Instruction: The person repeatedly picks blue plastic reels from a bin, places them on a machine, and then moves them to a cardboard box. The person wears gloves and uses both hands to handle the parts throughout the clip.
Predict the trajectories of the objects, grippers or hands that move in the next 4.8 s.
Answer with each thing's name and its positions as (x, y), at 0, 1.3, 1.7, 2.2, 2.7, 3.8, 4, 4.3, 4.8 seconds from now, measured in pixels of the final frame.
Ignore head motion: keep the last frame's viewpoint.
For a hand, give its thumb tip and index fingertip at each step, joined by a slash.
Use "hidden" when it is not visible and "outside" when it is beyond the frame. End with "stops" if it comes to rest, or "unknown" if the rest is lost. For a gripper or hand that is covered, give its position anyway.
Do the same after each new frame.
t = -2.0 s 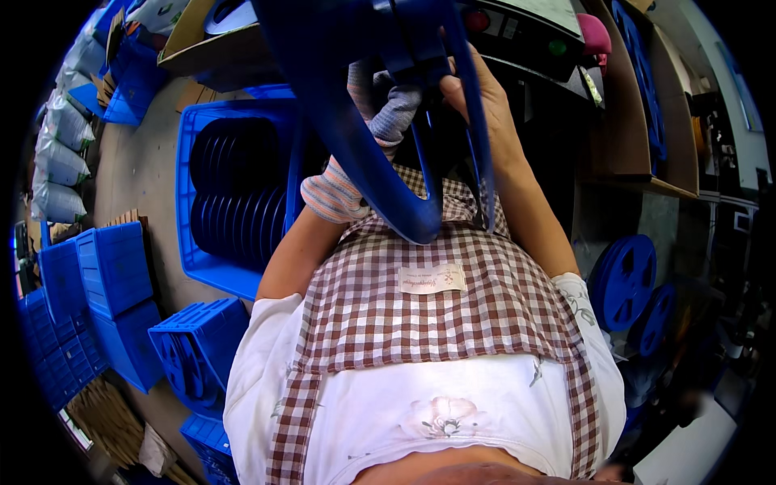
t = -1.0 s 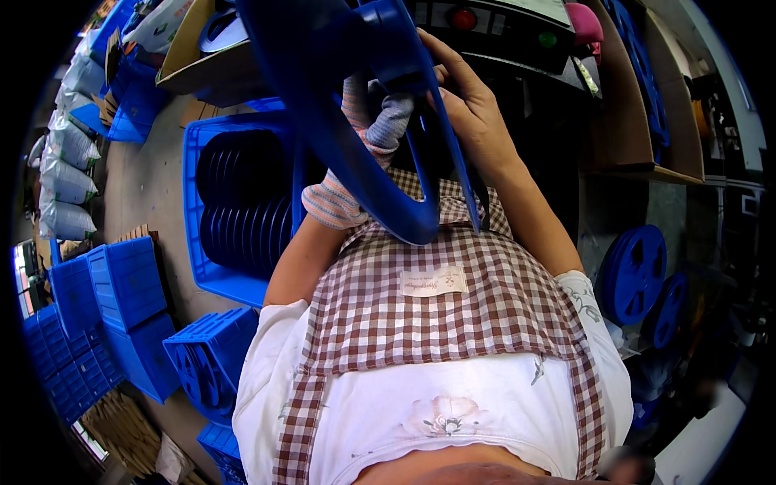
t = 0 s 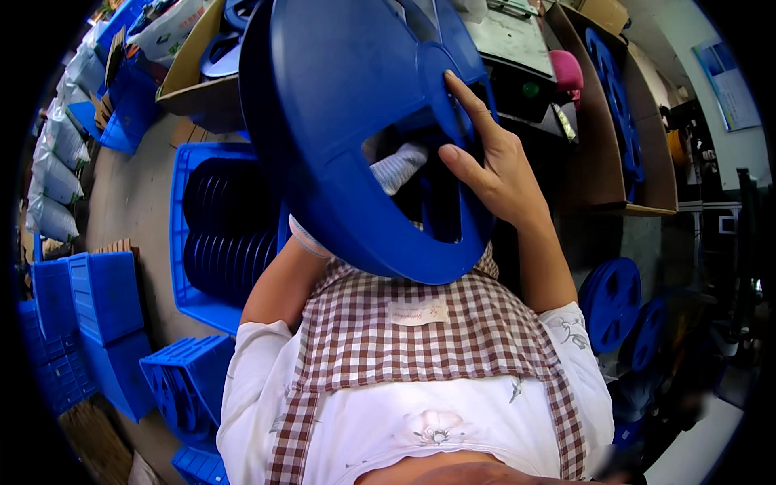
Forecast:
blue plastic reel: (394, 109) outside outside outside outside outside outside stops
left hand: (401, 160)/(401, 125) outside (381, 5)/outside (369, 22)/outside outside outside outside (354, 68)/(324, 38) (352, 76)/(332, 49)
right hand: (439, 153)/(455, 75) outside outside outside outside outside (557, 5)/outside (539, 106)/(561, 90) (534, 104)/(558, 88)

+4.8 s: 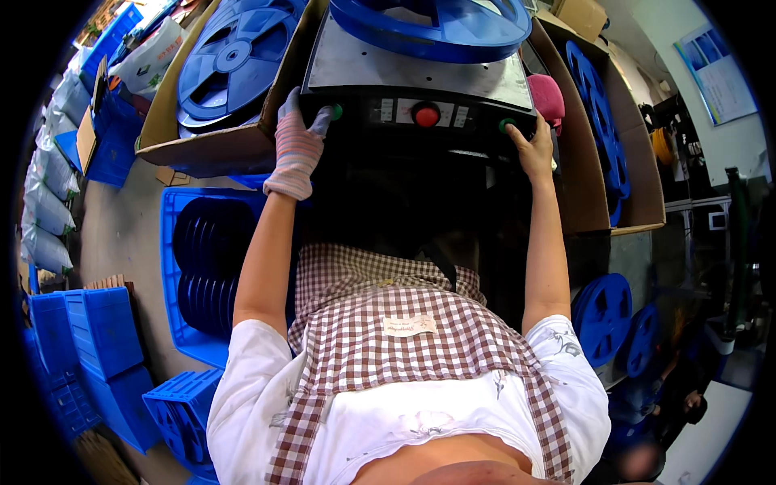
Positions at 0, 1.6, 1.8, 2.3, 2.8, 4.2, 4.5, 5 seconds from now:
blue plastic reel: (430, 18) (438, 5) (490, 13) (227, 254) (241, 267) hidden hidden hidden
blue plastic reel half: (233, 56) (233, 56) (233, 56) (233, 56) (233, 56) (64, 137) (146, 165) (298, 162)
blue plastic reel half: (594, 115) hidden hidden hidden hidden (602, 135) (659, 152) (478, 177)
left hand: (322, 115)/(300, 88) (279, 271)/(277, 257) (258, 279)/(254, 271) (285, 279)/(280, 277) (279, 288)/(273, 281) (92, 166)/(83, 142) (169, 186)/(158, 152) (328, 196)/(319, 137)
right hand: (507, 126)/(531, 106) (517, 21)/(508, 11) (639, 111)/(632, 103) (217, 216)/(213, 214) (224, 238)/(217, 240) (598, 136)/(619, 146) (660, 142)/(655, 136) (463, 192)/(440, 130)

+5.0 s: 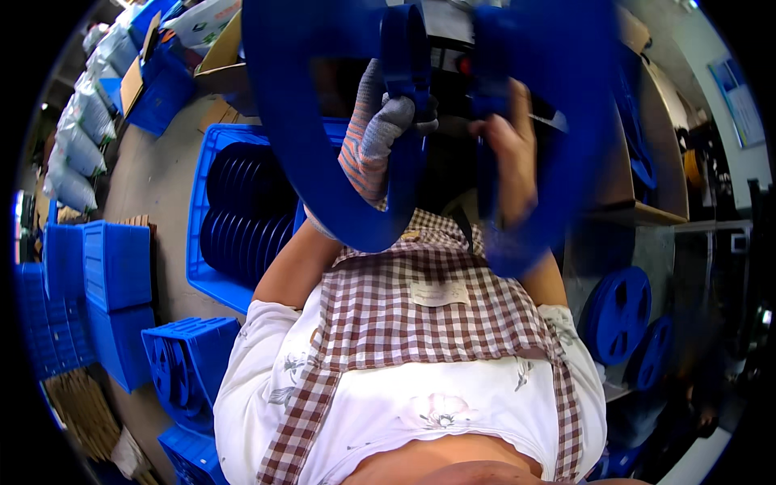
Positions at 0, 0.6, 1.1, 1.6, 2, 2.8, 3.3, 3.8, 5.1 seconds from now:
blue plastic reel half: (358, 85) (390, 89) (413, 91) (448, 95) (384, 95) outside outside outside outside
blue plastic reel half: (533, 97) (476, 93) (487, 88) (505, 85) (448, 90) outside outside outside outside
left hand: (385, 112)/(382, 64) (391, 118)/(401, 91) (426, 135)/(402, 68) (427, 158)/(408, 63) (437, 129)/(417, 75) outside (378, 31)/outside (382, 52)/(353, 19) (319, 207)/(318, 196)
right hand: (516, 122)/(496, 74) (448, 110)/(451, 63) (452, 113)/(461, 64) (453, 114)/(462, 65) (458, 117)/(474, 60) outside (615, 68)/(636, 50) (573, 113)/(597, 99) outside

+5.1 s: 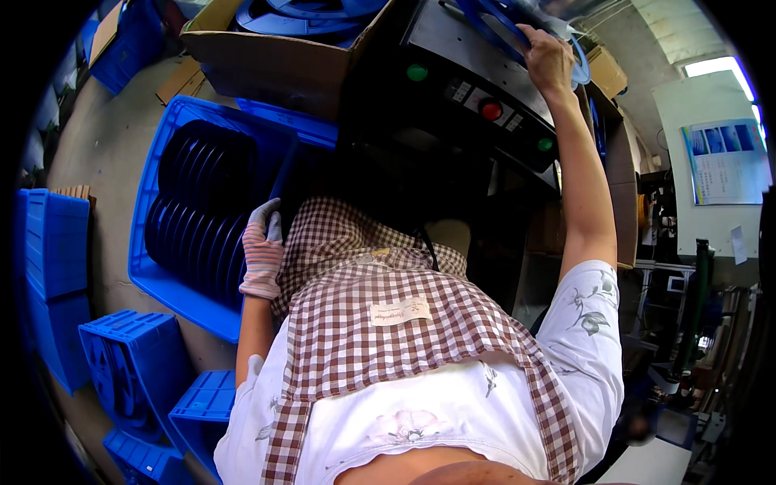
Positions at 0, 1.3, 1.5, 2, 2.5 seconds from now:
blue plastic reel half: (509, 34) (202, 207) (220, 204) hidden hidden
blue plastic reel half: (524, 24) (181, 199) (204, 196) hidden hidden
left hand: (276, 215)/(276, 202) (202, 199)/(207, 187) (197, 189)/(207, 183) (224, 194)/(206, 176) (219, 67)/(222, 37)
right hand: (519, 35)/(517, 22) (225, 156)/(216, 152) (210, 162)/(205, 158) (248, 147)/(219, 129) (428, 178)/(425, 146)

